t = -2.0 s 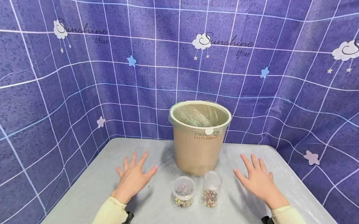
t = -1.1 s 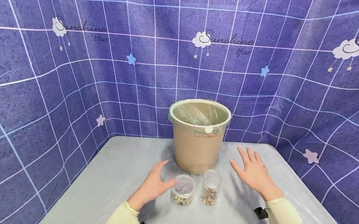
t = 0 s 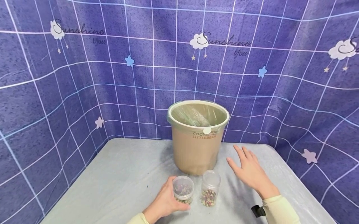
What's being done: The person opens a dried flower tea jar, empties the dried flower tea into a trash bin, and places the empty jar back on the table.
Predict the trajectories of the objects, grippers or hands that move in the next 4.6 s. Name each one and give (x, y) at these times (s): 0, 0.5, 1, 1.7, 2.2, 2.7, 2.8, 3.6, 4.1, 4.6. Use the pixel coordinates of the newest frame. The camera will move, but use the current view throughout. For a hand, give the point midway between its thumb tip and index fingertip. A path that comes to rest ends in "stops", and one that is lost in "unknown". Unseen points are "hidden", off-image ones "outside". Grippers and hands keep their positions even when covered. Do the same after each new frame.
short wide clear jar of dried flower tea: (183, 194) (183, 194) (182, 191) (175, 167) (175, 162) (174, 155) (174, 153) (185, 150) (187, 152) (189, 155)
translucent round screw lid: (183, 185) (183, 186) (183, 184) (177, 161) (177, 155) (177, 148) (177, 147) (189, 144) (191, 147) (194, 151)
left hand: (180, 193) (180, 193) (179, 191) (173, 167) (172, 161) (171, 155) (172, 153) (181, 150) (183, 152) (186, 156)
right hand: (228, 152) (228, 149) (228, 147) (229, 143) (228, 142) (226, 139) (226, 138) (223, 137) (219, 139) (212, 142)

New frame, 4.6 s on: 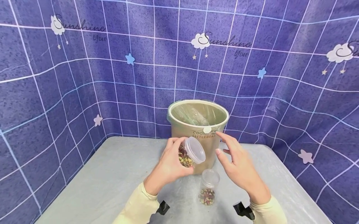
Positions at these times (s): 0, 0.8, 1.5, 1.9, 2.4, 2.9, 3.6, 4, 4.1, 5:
short wide clear jar of dried flower tea: (190, 154) (195, 160) (196, 162) stops
translucent round screw lid: (195, 149) (202, 156) (203, 159) (203, 159) stops
left hand: (187, 154) (192, 159) (192, 162) (193, 163) (193, 166) stops
right hand: (213, 141) (196, 150) (194, 154) (194, 155) (194, 155) (193, 156) (192, 157) stops

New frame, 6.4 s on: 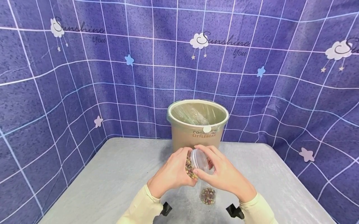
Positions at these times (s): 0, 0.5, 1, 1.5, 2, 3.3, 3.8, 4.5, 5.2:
right hand: (191, 159) (192, 159) (192, 160) (192, 162) (193, 163) (194, 159) (196, 153) (193, 156) (193, 157)

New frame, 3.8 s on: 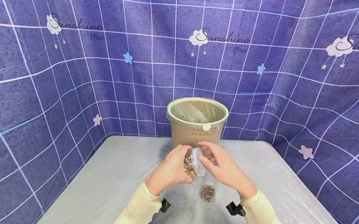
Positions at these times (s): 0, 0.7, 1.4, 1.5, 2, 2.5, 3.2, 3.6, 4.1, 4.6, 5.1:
right hand: (195, 151) (192, 154) (192, 155) (192, 156) (192, 155) (192, 156) (192, 158) (192, 159) (191, 160) stops

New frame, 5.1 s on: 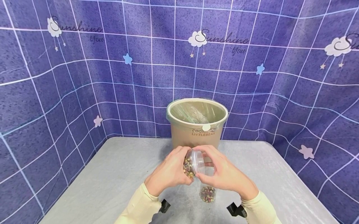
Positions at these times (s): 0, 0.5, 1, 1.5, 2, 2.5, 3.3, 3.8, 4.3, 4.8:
right hand: (191, 163) (191, 163) (191, 165) (192, 166) (193, 166) (192, 166) (193, 156) stops

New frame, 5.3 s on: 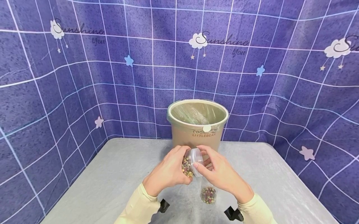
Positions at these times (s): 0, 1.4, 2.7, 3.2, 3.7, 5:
right hand: (191, 156) (191, 157) (191, 159) (190, 160) (191, 161) (192, 163)

